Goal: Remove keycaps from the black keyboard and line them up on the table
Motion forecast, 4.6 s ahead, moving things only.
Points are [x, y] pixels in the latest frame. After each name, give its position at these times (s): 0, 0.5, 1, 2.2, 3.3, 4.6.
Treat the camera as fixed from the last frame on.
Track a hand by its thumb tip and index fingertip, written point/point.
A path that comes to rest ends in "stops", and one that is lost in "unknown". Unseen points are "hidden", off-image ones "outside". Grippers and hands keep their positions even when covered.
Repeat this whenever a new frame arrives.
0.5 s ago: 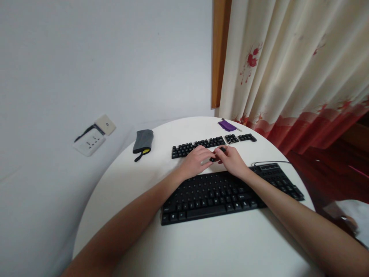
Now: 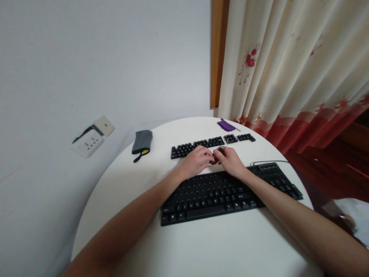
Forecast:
wire keycap puller with black handle: [221, 152] [223, 151] [222, 151] [223, 151] [215, 169] [213, 167]
black keycap: [212, 162] [194, 152] stops
left hand: [212, 165]/[215, 163] [202, 152]/[202, 149] [201, 155]/[199, 154] [198, 154]/[199, 144] [191, 146]/[196, 145] [193, 146]/[198, 147]
right hand: [213, 150]/[213, 157] [215, 148]/[214, 155] [215, 148]/[214, 155] [215, 149]/[214, 156] [208, 176]/[210, 180] [204, 171]/[208, 181]

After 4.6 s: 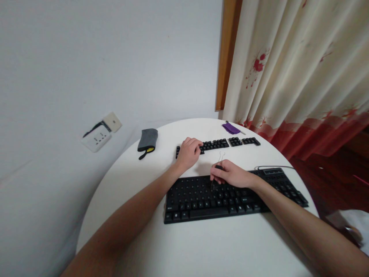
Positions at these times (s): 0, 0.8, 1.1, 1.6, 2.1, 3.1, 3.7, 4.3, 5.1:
wire keycap puller with black handle: [218, 168] [229, 151] [230, 151] [231, 151] [238, 145] stops
black keycap: [214, 187] [220, 161] [220, 162] [220, 155] [206, 150] stops
left hand: [199, 146]/[204, 148] [221, 165]/[220, 159] [221, 164]/[222, 163] [220, 158]/[221, 155] [211, 150]/[213, 149] [209, 154]/[208, 154] [208, 153]/[209, 142] [207, 153]/[208, 141] [194, 140]/[200, 137]
right hand: [209, 171]/[213, 182] [222, 149]/[221, 157] [221, 149]/[219, 157] [223, 147]/[222, 158] [230, 141]/[227, 152] stops

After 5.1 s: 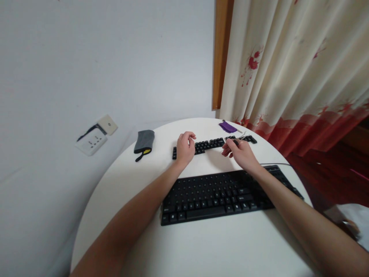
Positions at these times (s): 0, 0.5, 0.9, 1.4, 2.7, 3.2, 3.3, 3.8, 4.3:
wire keycap puller with black handle: [235, 143] [230, 149] [220, 175] [221, 184] [228, 150] [228, 146] stops
left hand: [190, 140]/[196, 137] [191, 142]/[197, 138] [193, 142]/[198, 140] [194, 142]/[199, 141] [208, 146]/[212, 147] [221, 158]/[220, 154] [220, 157]/[219, 152] [219, 159]/[222, 159] [220, 164]/[223, 163]
right hand: [226, 138]/[223, 149] [220, 151]/[221, 155] [213, 180]/[219, 185] [215, 195]/[214, 197] [220, 143]/[219, 156] [220, 142]/[219, 154] [220, 142]/[219, 154] [221, 142]/[221, 154] [222, 146]/[221, 155]

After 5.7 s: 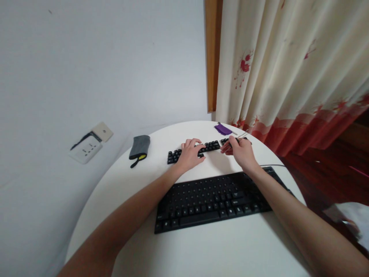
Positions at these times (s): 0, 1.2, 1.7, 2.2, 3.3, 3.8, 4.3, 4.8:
wire keycap puller with black handle: [235, 141] [230, 144] [218, 176] [217, 189] [214, 181] [225, 149] stops
black keycap: hidden hidden hidden hidden [215, 205] [213, 160] stops
left hand: [204, 157]/[205, 148] [206, 151]/[209, 149] [211, 161]/[216, 162] [211, 162]/[215, 162] [211, 163]/[215, 163] [211, 155]/[215, 152] [215, 163]/[216, 153] [214, 161]/[217, 159]
right hand: [228, 134]/[223, 147] [223, 142]/[221, 149] [217, 181]/[216, 186] [216, 199]/[215, 203] [208, 181]/[216, 188] [219, 144]/[220, 153] [217, 147]/[219, 157] [214, 147]/[217, 155]

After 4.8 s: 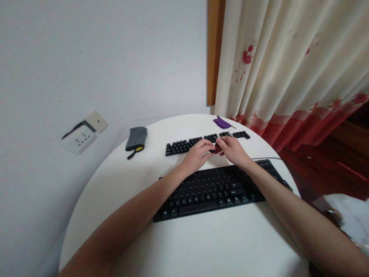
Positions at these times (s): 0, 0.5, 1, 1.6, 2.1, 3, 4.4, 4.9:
wire keycap puller with black handle: [223, 142] [225, 138] [234, 132] [233, 132] [234, 131] [221, 161] [219, 168] [221, 142]
black keycap: [212, 152] [206, 144] [205, 148] [204, 146] [202, 145] [203, 146] [203, 146] hidden
black keycap: hidden hidden hidden hidden hidden hidden [222, 183] [211, 155]
left hand: [212, 154]/[216, 151] [209, 145]/[209, 142] [210, 150]/[209, 150] [206, 148]/[205, 146] [205, 146]/[204, 139] [209, 164]/[214, 166] [209, 165]/[214, 168] [211, 151]/[211, 148]
right hand: [214, 139]/[216, 148] [220, 132]/[219, 144] [232, 123]/[228, 135] [234, 121]/[230, 134] [234, 121]/[228, 135] [217, 166]/[220, 171] [211, 174]/[217, 179] [212, 145]/[213, 148]

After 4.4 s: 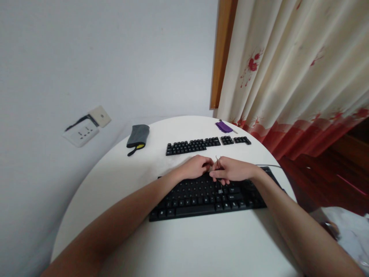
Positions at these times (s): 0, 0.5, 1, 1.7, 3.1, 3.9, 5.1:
wire keycap puller with black handle: [219, 172] [223, 147] [222, 147] [224, 147] [241, 135] [236, 137] [225, 181]
black keycap: [221, 187] [212, 158] [210, 155] [211, 159] [207, 148] stops
left hand: [209, 168]/[213, 171] [212, 154]/[212, 151] [211, 160]/[212, 150] [214, 162]/[215, 159] [209, 151]/[210, 141] [204, 142]/[206, 139] [211, 159]/[215, 161]
right hand: [211, 177]/[216, 183] [213, 149]/[214, 151] [213, 145]/[213, 151] [216, 144]/[215, 151] [235, 131]/[230, 139] [232, 131]/[226, 141] [223, 193]/[219, 196]

